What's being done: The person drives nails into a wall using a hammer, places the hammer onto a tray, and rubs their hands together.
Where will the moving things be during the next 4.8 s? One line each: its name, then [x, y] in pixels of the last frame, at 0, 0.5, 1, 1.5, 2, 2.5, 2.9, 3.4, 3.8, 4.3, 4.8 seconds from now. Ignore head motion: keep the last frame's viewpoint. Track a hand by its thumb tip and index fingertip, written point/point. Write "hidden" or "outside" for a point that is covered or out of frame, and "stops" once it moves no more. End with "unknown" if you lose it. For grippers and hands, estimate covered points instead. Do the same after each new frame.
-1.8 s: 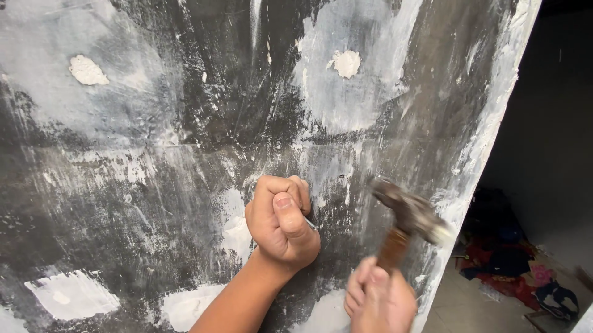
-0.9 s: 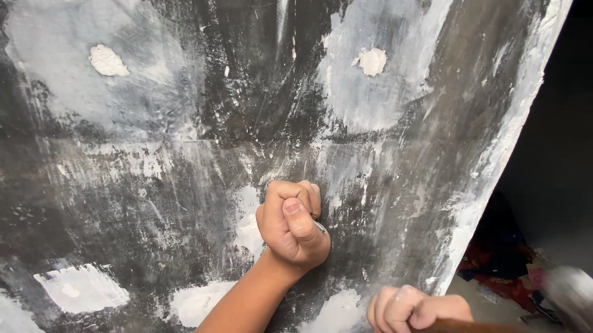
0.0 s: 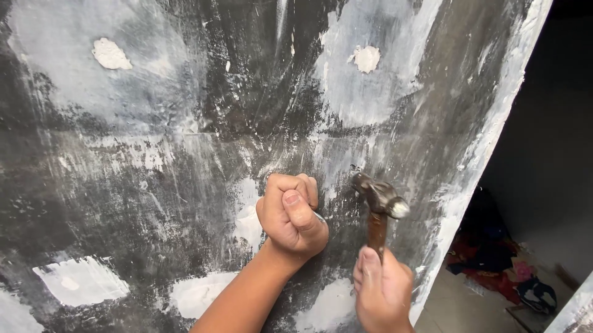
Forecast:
ball-peen hammer with wooden handle: [378, 218] [449, 300] [469, 305] [376, 217] [461, 329] [437, 250] [381, 219] [484, 292] [459, 325] [372, 225] [500, 309]
right hand: [379, 258]/[367, 267] [394, 302]/[377, 298] [407, 286]/[384, 287] [373, 256]/[360, 276] [426, 321]/[418, 319] [394, 259]/[379, 272] [366, 255]/[360, 271] [452, 312]/[406, 315] [422, 313]/[422, 319] [358, 260]/[354, 273] [449, 305]/[409, 299]

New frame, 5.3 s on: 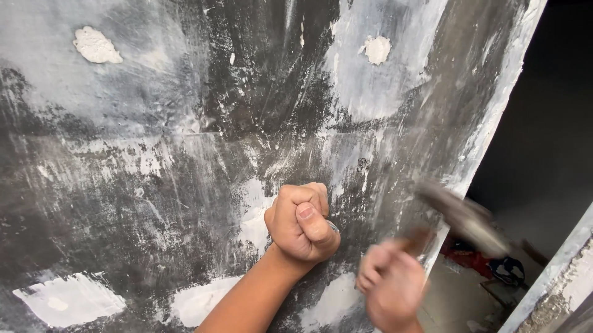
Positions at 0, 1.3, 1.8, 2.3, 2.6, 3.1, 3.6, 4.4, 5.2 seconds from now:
ball-peen hammer with wooden handle: [426, 233] [405, 213] [506, 321] [482, 324] [504, 317] [468, 280] [425, 243] outside outside
right hand: [407, 258]/[381, 255] [397, 252]/[374, 270] [464, 293]/[423, 288] [449, 303]/[428, 319] [430, 273]/[388, 280] [387, 256]/[372, 273] [409, 264]/[369, 276] outside/[420, 332] [434, 326]/[425, 329]

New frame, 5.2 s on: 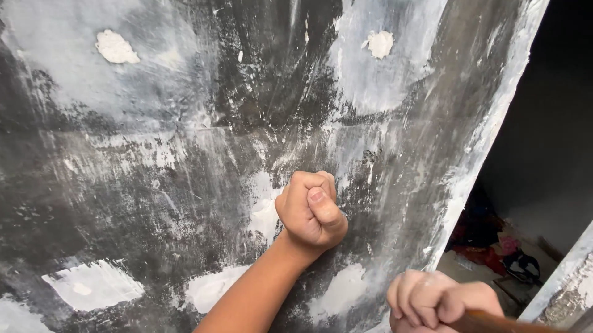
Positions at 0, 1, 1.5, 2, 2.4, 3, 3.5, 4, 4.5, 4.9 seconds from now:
ball-peen hammer with wooden handle: [514, 327] [375, 198] [485, 235] [471, 214] [411, 185] [540, 279] [409, 200] [542, 295] [396, 188] [455, 219]
left hand: [319, 184]/[325, 191] [343, 173]/[346, 178] [346, 176]/[345, 179] [333, 176]/[336, 178] [338, 174]/[339, 178] [333, 179]/[335, 183] [332, 179]/[336, 183] [334, 183]/[337, 188] stops
right hand: [440, 310]/[432, 313] [393, 234]/[369, 256] [460, 262]/[425, 269] [457, 247]/[420, 253] [405, 228]/[403, 222] [448, 247]/[443, 244] [395, 239]/[392, 238] [434, 248]/[426, 251] [379, 228]/[375, 234] [416, 239]/[409, 241]

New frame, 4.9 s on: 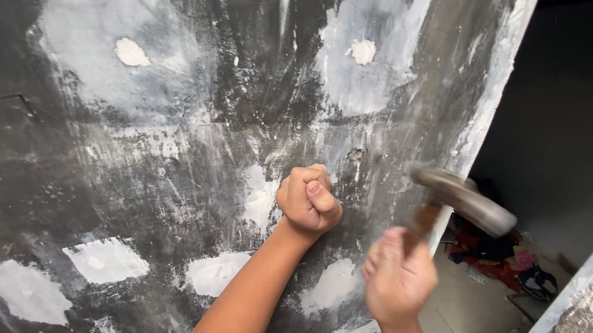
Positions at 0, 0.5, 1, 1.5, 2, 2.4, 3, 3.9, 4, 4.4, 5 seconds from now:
ball-peen hammer with wooden handle: [428, 215] [402, 195] [457, 225] [369, 184] [514, 287] [450, 233] [382, 188] [385, 178] [494, 270] [432, 213] [372, 187]
right hand: [392, 231]/[386, 233] [370, 209]/[373, 213] [410, 231]/[402, 235] [355, 214]/[359, 209] [448, 266]/[435, 264] [399, 224]/[392, 227] [389, 232]/[386, 238] [374, 219]/[378, 229] [436, 244]/[424, 254] [401, 232]/[423, 203] [362, 221]/[365, 223]

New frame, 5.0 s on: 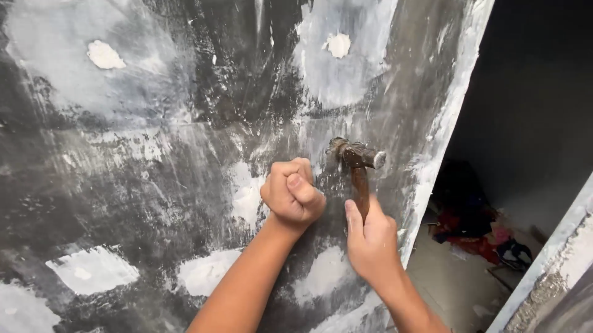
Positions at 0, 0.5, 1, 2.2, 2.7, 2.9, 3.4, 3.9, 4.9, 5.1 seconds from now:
ball-peen hammer with wooden handle: [359, 175] [447, 207] [474, 224] [388, 231] [375, 287] [369, 299] [348, 331] outside outside outside
small bunch of metal nails: hidden hidden hidden [317, 230] [322, 320] outside hidden hidden hidden hidden
left hand: [294, 171]/[300, 174] [300, 164]/[307, 171] [301, 167]/[307, 171] [294, 206]/[301, 215] [307, 294]/[319, 309] [313, 321]/[324, 331] outside outside outside outside
right hand: [351, 208]/[353, 210] [385, 206]/[373, 222] [425, 225]/[406, 238] [384, 261]/[371, 276] [397, 303]/[373, 319] [388, 316]/outside outside outside outside outside

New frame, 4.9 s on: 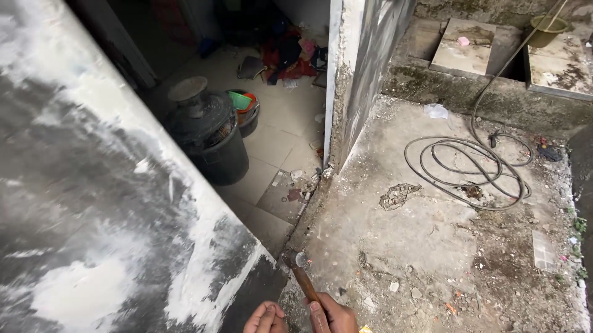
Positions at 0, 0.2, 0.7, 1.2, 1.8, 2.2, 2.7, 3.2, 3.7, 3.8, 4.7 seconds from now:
ball-peen hammer with wooden handle: [301, 277] [327, 255] [403, 235] [422, 209] [415, 198] [422, 169] [457, 149] [449, 117] [429, 95] [426, 93] [457, 54]
left hand: [273, 306]/[280, 313] [293, 289]/[299, 296] [368, 248]/[371, 258] [386, 202]/[383, 211] [383, 174]/[380, 182] [382, 168]/[381, 175] [407, 151]/[407, 159] [405, 128]/[406, 134] [393, 103]/[392, 109] [392, 101]/[391, 106] [419, 69]/[419, 73]
right hand: [315, 300]/[308, 299] [341, 282]/[331, 275] [411, 259]/[407, 248] [414, 233]/[409, 228] [403, 217]/[401, 213] [416, 189]/[412, 188] [453, 166]/[446, 165] [449, 133]/[440, 135] [430, 105]/[423, 107] [426, 103]/[419, 105] [461, 62]/[453, 64]

